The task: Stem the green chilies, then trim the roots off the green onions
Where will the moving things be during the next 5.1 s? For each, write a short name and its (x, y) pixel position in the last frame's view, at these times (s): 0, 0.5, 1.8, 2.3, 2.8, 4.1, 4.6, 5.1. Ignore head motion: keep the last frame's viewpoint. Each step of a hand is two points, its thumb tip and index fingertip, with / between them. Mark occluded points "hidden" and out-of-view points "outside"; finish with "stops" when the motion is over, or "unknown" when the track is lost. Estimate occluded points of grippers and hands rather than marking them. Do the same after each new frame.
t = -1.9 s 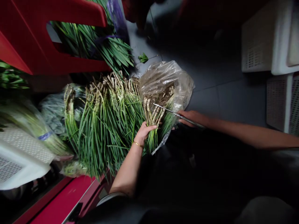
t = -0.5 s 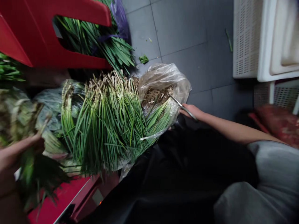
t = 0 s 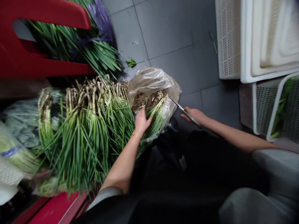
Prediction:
red-handled scissors: (185, 111) (180, 109) (171, 105) (168, 104) (166, 104) (169, 109) (182, 108) (179, 112)
bunch of green onions: (153, 117) (130, 125) (138, 121) (140, 125) (139, 125) (82, 152) (64, 128) (62, 140)
bunch of green onions: hidden (150, 123) (150, 123) (150, 123) (150, 123) (150, 123) (150, 123) (156, 114)
left hand: (149, 119)/(144, 109) (133, 131)/(132, 130) (135, 114)/(137, 105) (144, 115)/(147, 109) (149, 112)/(144, 114) (87, 145)/(99, 131) (70, 105)/(45, 101) (158, 119)/(153, 112)
right hand: (182, 115)/(184, 112) (177, 112)/(178, 109) (172, 112)/(165, 103) unknown

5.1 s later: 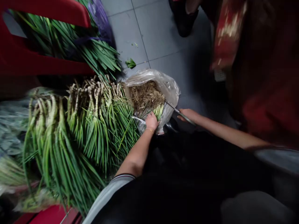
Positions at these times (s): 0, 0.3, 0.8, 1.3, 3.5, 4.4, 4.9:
red-handled scissors: (180, 113) (179, 109) (173, 115) (169, 116) (169, 116) (174, 72) (145, 92)
clear plastic bag of root trimmings: (152, 95) (152, 95) (152, 95) (152, 95) (152, 95) (159, 96) (161, 96)
bunch of green onions: (156, 115) (140, 125) (137, 122) (139, 130) (79, 135) (92, 134) hidden
left hand: (159, 120)/(153, 113) (141, 132)/(138, 129) (139, 107)/(133, 105) (141, 116)/(140, 113) (62, 104)/(41, 102) unknown
right hand: (178, 116)/(179, 115) (176, 113)/(177, 111) (173, 119)/(172, 118) (173, 120)/(166, 116) (166, 121)/(165, 118) (175, 76)/(178, 71) unknown

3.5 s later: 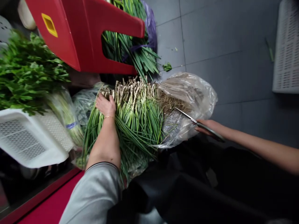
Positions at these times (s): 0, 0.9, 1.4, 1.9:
red-handled scissors: (199, 124) (211, 79) (180, 97) (125, 128)
clear plastic bag of root trimmings: (185, 105) (190, 103) (192, 102) (188, 123)
bunch of green onions: (117, 124) (125, 126) hidden hidden
right hand: (194, 129)/(194, 126) (212, 83)/(216, 78) unknown

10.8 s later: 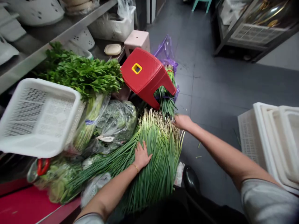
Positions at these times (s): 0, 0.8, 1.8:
red plastic stool: (145, 76) (142, 74) (165, 79)
left hand: (150, 154)/(143, 142) (149, 155)/(143, 142) (119, 124)/(117, 116)
right hand: (169, 120)/(171, 115) (129, 83)/(134, 75) (153, 72)/(162, 65)

